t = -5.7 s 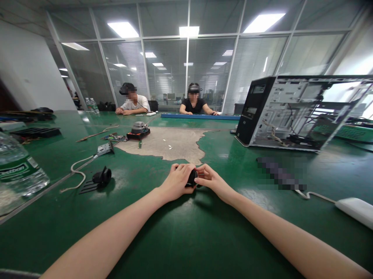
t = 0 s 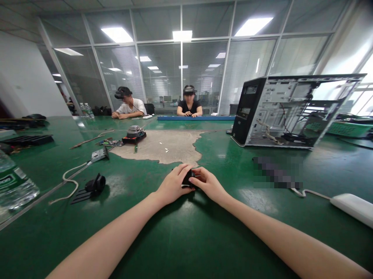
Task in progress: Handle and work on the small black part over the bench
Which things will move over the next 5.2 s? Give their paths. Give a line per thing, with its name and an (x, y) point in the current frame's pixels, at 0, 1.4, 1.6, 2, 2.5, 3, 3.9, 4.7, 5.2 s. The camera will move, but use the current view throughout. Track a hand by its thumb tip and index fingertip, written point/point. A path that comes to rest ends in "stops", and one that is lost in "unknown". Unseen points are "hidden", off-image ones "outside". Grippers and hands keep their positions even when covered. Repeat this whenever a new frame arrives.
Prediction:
right hand: (191, 180)/(190, 173) (191, 185)/(193, 176) (192, 178)/(194, 175) (192, 186)/(193, 175) (192, 187)/(193, 176) (192, 186)/(194, 177) (192, 181)/(193, 174) stops

